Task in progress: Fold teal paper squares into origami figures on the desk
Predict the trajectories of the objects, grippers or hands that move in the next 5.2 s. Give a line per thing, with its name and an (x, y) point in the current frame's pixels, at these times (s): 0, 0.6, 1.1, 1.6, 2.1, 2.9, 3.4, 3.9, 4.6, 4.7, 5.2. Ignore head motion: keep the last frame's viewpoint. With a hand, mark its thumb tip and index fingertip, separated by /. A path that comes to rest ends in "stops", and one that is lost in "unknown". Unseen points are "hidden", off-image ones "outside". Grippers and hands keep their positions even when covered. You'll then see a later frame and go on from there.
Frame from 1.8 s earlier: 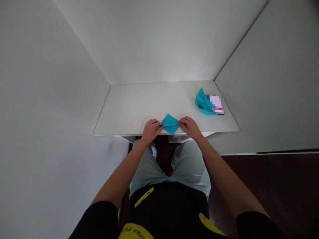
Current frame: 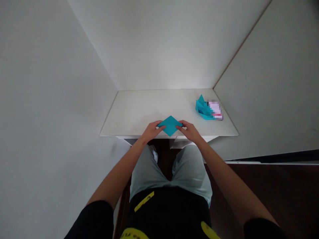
teal origami paper sheet: (170, 125) (169, 129) (169, 126) (171, 131) (171, 130) (173, 133) (170, 124) (171, 124) (168, 126) stops
left hand: (164, 127)/(166, 126) (161, 128)/(164, 125) (166, 127)/(165, 123) (163, 131)/(168, 128) (165, 139)/(168, 130) (169, 134)/(170, 132) (166, 128)/(167, 119) (170, 130)/(169, 121) (164, 127)/(167, 120) (163, 126)/(167, 120) (166, 128)/(168, 127)
right hand: (176, 126)/(175, 125) (175, 127)/(172, 123) (171, 125)/(173, 120) (178, 129)/(175, 128) (164, 139)/(164, 127) (176, 136)/(176, 128) (174, 124)/(174, 122) (171, 128)/(171, 119) (170, 126)/(168, 120) (172, 125)/(169, 120) (175, 127)/(174, 127)

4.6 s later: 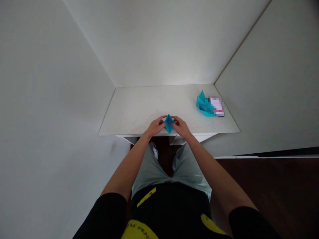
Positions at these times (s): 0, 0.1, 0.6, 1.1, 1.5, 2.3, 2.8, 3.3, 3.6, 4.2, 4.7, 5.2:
teal origami paper sheet: (169, 123) (169, 124) (169, 125) (170, 125) (170, 127) (177, 121) (175, 122) (177, 121) (173, 122) stops
left hand: (165, 124)/(168, 117) (164, 124)/(168, 117) (167, 126)/(168, 125) (170, 127)/(168, 118) (167, 123)/(165, 121) (169, 115)/(166, 117) (167, 125)/(165, 117) (172, 125)/(172, 118) (168, 127)/(172, 125) (170, 135)/(168, 123) (169, 136)/(166, 122) (164, 128)/(162, 121)
right hand: (171, 123)/(169, 117) (173, 123)/(169, 118) (176, 125)/(175, 124) (172, 127)/(174, 120) (171, 128)/(173, 123) (185, 116)/(184, 119) (186, 117)/(185, 120) (184, 118)/(186, 119) (181, 119)/(183, 116) (170, 133)/(171, 122) (173, 130)/(175, 120) (177, 126)/(180, 119)

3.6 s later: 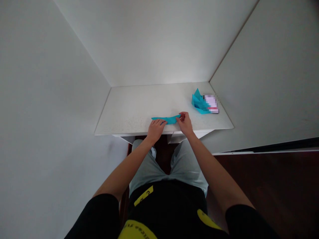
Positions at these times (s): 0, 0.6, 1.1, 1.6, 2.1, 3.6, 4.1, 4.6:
teal origami paper sheet: (168, 120) (165, 121) (166, 121) (166, 121) (169, 123) (199, 105) stops
left hand: (164, 125)/(168, 123) (166, 133)/(164, 121) (165, 134)/(162, 121) (160, 126)/(158, 119) (160, 126)/(161, 123) (158, 123)/(153, 116) stops
right hand: (176, 117)/(179, 114) (166, 131)/(167, 120) (168, 128)/(171, 118) (173, 124)/(175, 117) (176, 127)/(175, 124) (220, 151)/(203, 124) unknown

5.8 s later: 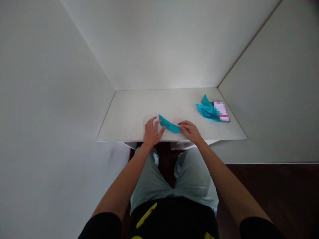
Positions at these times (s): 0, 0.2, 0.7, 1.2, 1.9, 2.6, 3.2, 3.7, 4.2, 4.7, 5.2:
teal origami paper sheet: (170, 125) (170, 126) (171, 125) (170, 126) (171, 126) (171, 127) (174, 125) (171, 124) (176, 123) (178, 126) (179, 125)
left hand: (164, 127)/(161, 121) (166, 130)/(162, 118) (164, 128)/(163, 126) (160, 129)/(163, 124) (160, 127)/(162, 121) (164, 130)/(165, 123) (162, 127)/(162, 124) (158, 124)/(159, 124) (161, 123)/(162, 122) (162, 118)/(163, 118) (168, 123)/(162, 119)
right hand: (179, 127)/(178, 130) (176, 132)/(176, 128) (181, 127)/(177, 126) (180, 126)/(175, 122) (180, 126)/(175, 121) (180, 125)/(178, 125) (184, 122)/(184, 121) (181, 123)/(182, 122) (187, 119)/(188, 119) (190, 118)/(191, 118) (192, 117)/(192, 117)

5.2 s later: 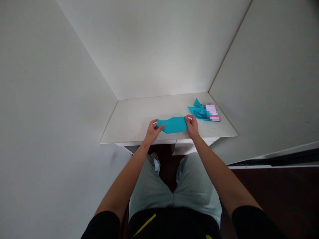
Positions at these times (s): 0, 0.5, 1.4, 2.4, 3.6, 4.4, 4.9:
teal origami paper sheet: (173, 125) (172, 130) (172, 144) (171, 141) (171, 135) (173, 144) (168, 143)
left hand: (164, 124)/(158, 121) (163, 134)/(161, 133) (167, 137)/(169, 130) (166, 136)/(168, 132) (161, 133)/(165, 134) (169, 142)/(168, 139) (164, 138)/(166, 137)
right hand: (185, 117)/(185, 118) (180, 130)/(182, 123) (183, 142)/(178, 142) (176, 133)/(180, 137) (175, 139)/(177, 132) (175, 140)/(176, 135) (177, 140)/(179, 128)

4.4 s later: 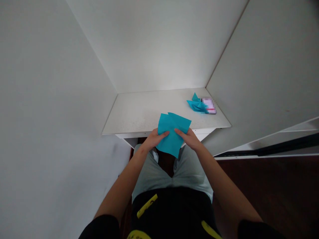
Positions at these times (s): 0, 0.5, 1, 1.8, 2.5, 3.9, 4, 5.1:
teal origami paper sheet: (172, 133) (168, 133) (169, 129) (164, 117) (163, 118) (163, 118) (163, 117) (126, 114)
left hand: (169, 132)/(168, 129) (165, 128)/(166, 127) (154, 123)/(154, 128) (162, 120)/(160, 113) (156, 117)/(149, 112) (157, 117)/(149, 109) (155, 116)/(147, 109) (137, 120)/(131, 113)
right hand: (174, 129)/(175, 125) (177, 129)/(178, 119) (184, 121)/(182, 117) (177, 112)/(177, 108) (168, 115)/(171, 107) (176, 117)/(179, 110) stops

